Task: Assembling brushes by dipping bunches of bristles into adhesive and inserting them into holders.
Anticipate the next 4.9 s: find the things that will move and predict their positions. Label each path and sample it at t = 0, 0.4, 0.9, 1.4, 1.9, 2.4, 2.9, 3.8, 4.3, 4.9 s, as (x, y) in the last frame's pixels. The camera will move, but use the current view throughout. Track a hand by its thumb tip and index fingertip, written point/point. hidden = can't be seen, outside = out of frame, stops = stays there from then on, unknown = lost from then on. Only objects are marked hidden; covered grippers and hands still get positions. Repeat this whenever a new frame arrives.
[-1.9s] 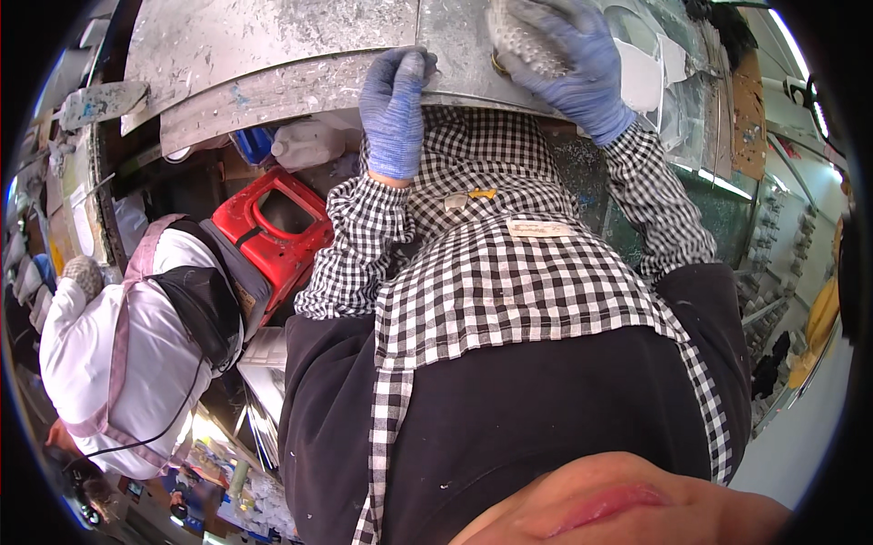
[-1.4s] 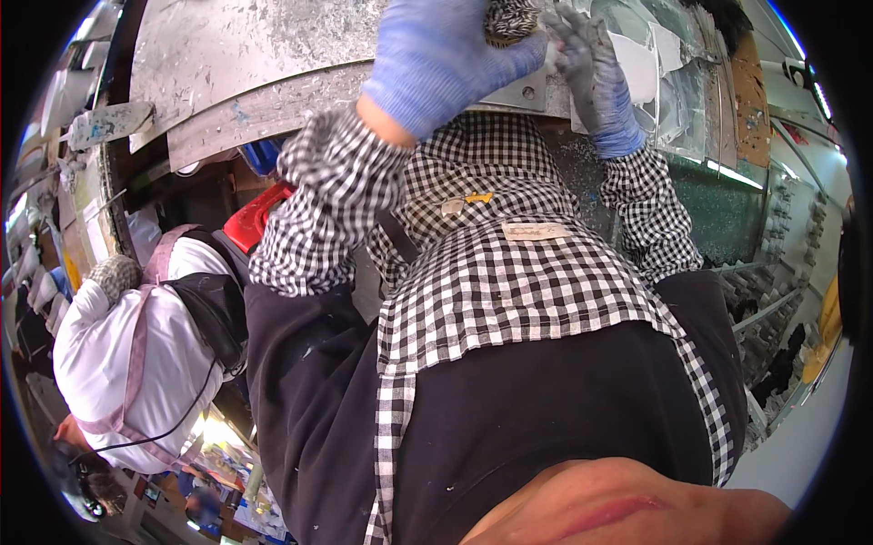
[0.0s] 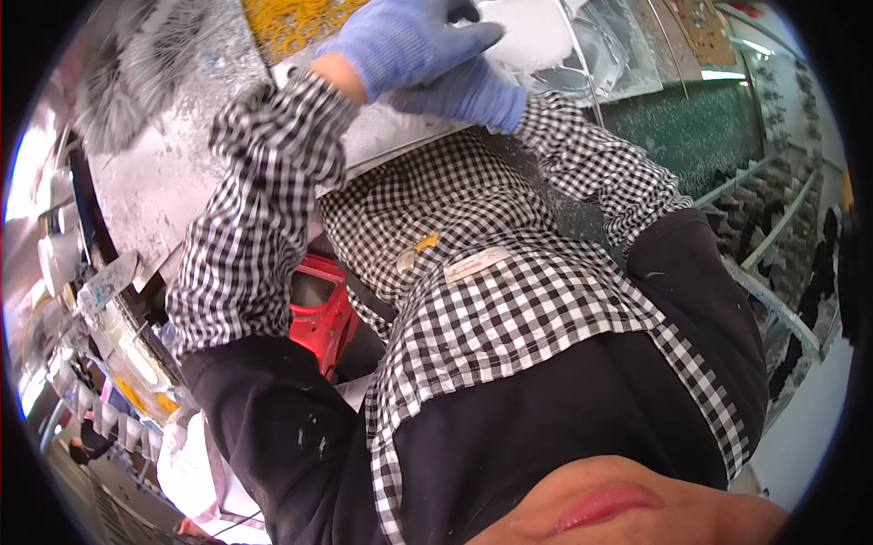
banded bundle of gray-white bristles: hidden (523, 42) (525, 44) (517, 42) (512, 43) (516, 54) (450, 72) (299, 145) (351, 137) (410, 67)
left hand: (488, 27)/(456, 18) (620, 2)/outside (610, 9)/outside (604, 2)/outside outside (602, 3)/outside outside (350, 165)/(325, 127) (393, 148)/(354, 117) (421, 96)/(384, 58)
right hand: (384, 100)/(386, 43) (512, 18)/outside (508, 21)/outside (501, 24)/outside (496, 18)/outside (492, 21)/outside (521, 13)/outside (398, 217)/(375, 233) (420, 171)/(406, 167) (407, 119)/(366, 77)

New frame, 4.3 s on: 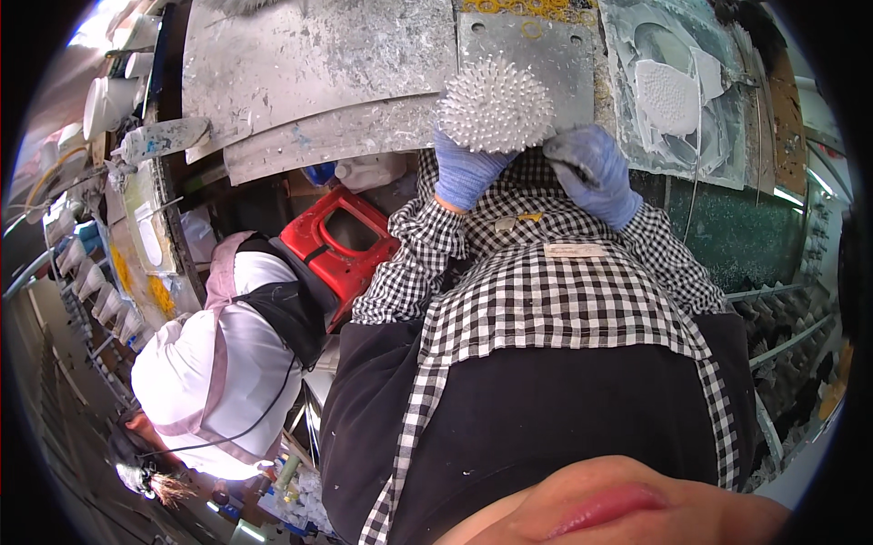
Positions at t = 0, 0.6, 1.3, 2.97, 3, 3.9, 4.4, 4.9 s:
banded bundle of gray-white bristles: (496, 109) (601, 83) (648, 98) hidden hidden (510, 76) (525, 104) (528, 98)
left hand: (528, 135)/(509, 93) (593, 107)/(576, 63) (756, 89)/(713, 53) (721, 101)/(700, 78) (722, 106)/(701, 82) (552, 136)/(539, 80) (551, 133)/(535, 84) (556, 130)/(550, 93)
right hand: (554, 164)/(550, 155) (581, 119)/(585, 73) (655, 61)/(673, 33) (627, 79)/(653, 58) (631, 83)/(656, 63) (546, 169)/(558, 165) (577, 173)/(581, 154) (618, 181)/(621, 171)

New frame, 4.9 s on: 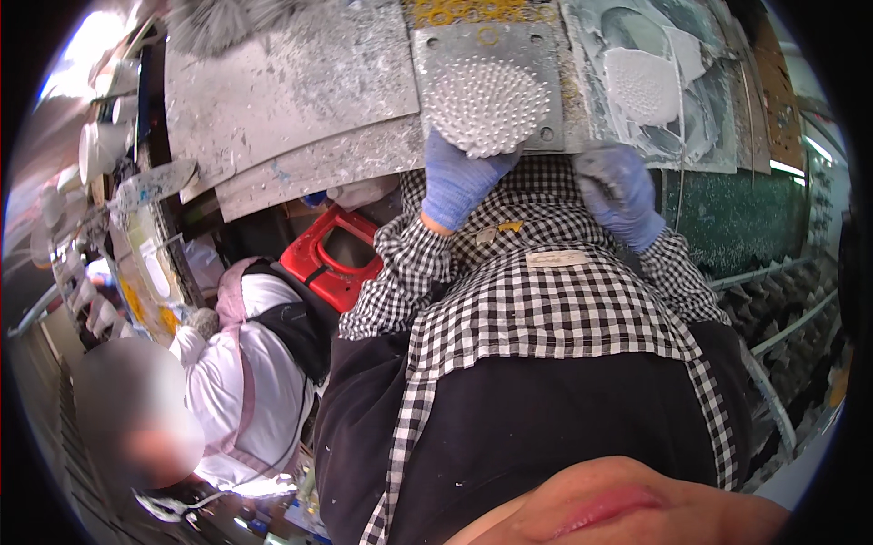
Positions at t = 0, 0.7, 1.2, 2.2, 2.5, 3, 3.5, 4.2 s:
banded bundle of gray-white bristles: (487, 108) (485, 151) (477, 144) (468, 133) (466, 140) (462, 139) (462, 142) (598, 87)
long thin metal spreader rod: (682, 123) (673, 124) (669, 133) (649, 132) (634, 122) (624, 125) (652, 126) (676, 106)
left hand: (518, 135)/(508, 98) (527, 200)/(510, 154) (526, 195)/(511, 154) (520, 181)/(504, 149) (517, 184)/(500, 153) (516, 184)/(496, 146) (510, 183)/(492, 150) (593, 123)/(573, 53)
right hand: (588, 177)/(588, 166) (672, 201)/(659, 195) (666, 216)/(656, 211) (652, 216)/(647, 204) (651, 218)/(644, 207) (643, 216)/(637, 205) (660, 213)/(655, 203) (618, 172)/(673, 120)

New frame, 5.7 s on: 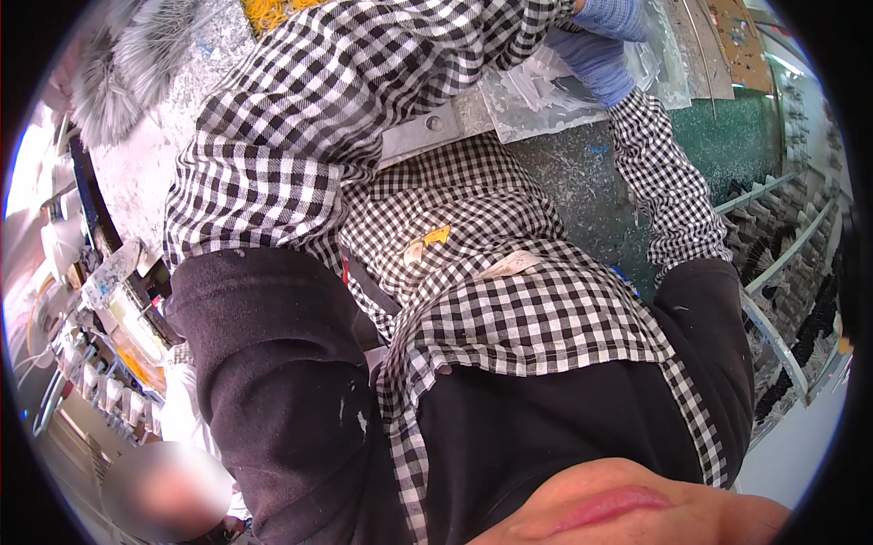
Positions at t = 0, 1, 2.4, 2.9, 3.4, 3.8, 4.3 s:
banded bundle of gray-white bristles: hidden hidden (367, 104) (379, 104) (381, 90) (342, 134) (381, 157)
left hand: (641, 27)/(609, 9) (635, 25)/(599, 5) (413, 129)/(384, 96) (431, 132)/(394, 93) (421, 138)/(344, 98) (285, 122)/(289, 80) (336, 127)/(357, 105)
right hand: (532, 35)/outside (534, 52)/(534, 13) (466, 199)/(445, 176) (467, 187)/(454, 173) (465, 189)/(456, 178) (518, 156)/(518, 146) (391, 107)/(383, 85)

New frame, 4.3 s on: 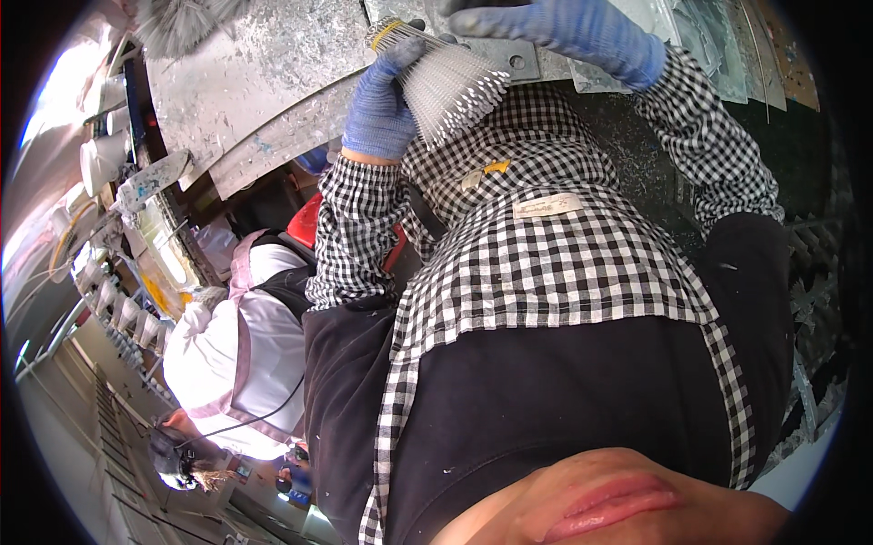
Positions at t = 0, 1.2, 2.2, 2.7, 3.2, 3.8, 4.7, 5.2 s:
banded bundle of gray-white bristles: (443, 84) (404, 45) (368, 76) (488, 29) (597, 14) (564, 16) (510, 23) (469, 16)
left hand: (404, 50)/(425, 38) (324, 50)/(378, 14) (299, 93)/(332, 51) (685, 0)/outside (732, 11)/outside (710, 17)/outside (506, 46)/(561, 55) (513, 57)/(446, 9)
right hand: (460, 21)/(454, 10) outside (531, 56)/(512, 43) outside (606, 30)/outside (607, 36)/outside (520, 54)/(509, 1) (572, 99)/(580, 61)

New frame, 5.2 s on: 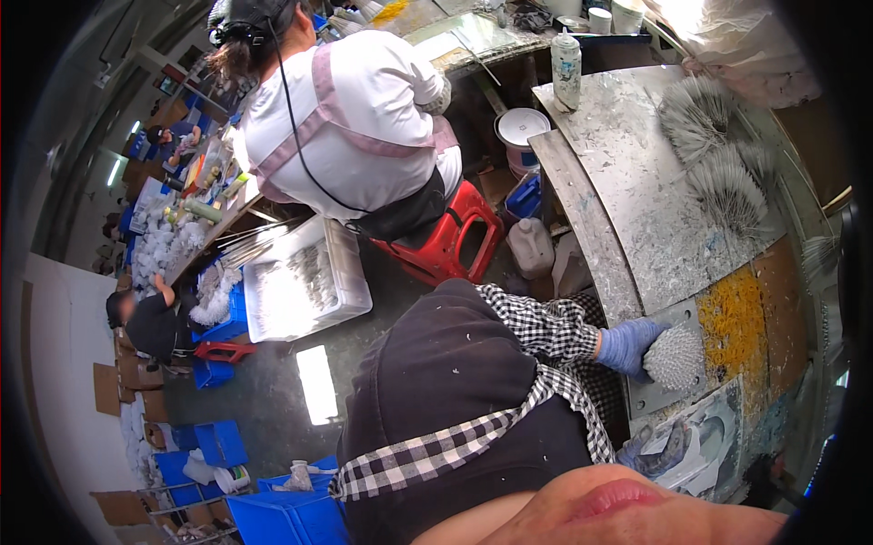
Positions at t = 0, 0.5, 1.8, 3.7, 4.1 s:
banded bundle of gray-white bristles: (674, 357) (644, 357) (644, 390) (677, 437) (708, 398)
left hand: (650, 385)/(677, 343) (627, 373)/(649, 357) (670, 383)/(679, 385) (693, 438)/(715, 442) (704, 413)/(719, 395)
right hand: (645, 426)/(671, 426) (633, 413)/(647, 408) (675, 391)/(686, 366) (682, 427)/(710, 425) (694, 465)/(696, 472)

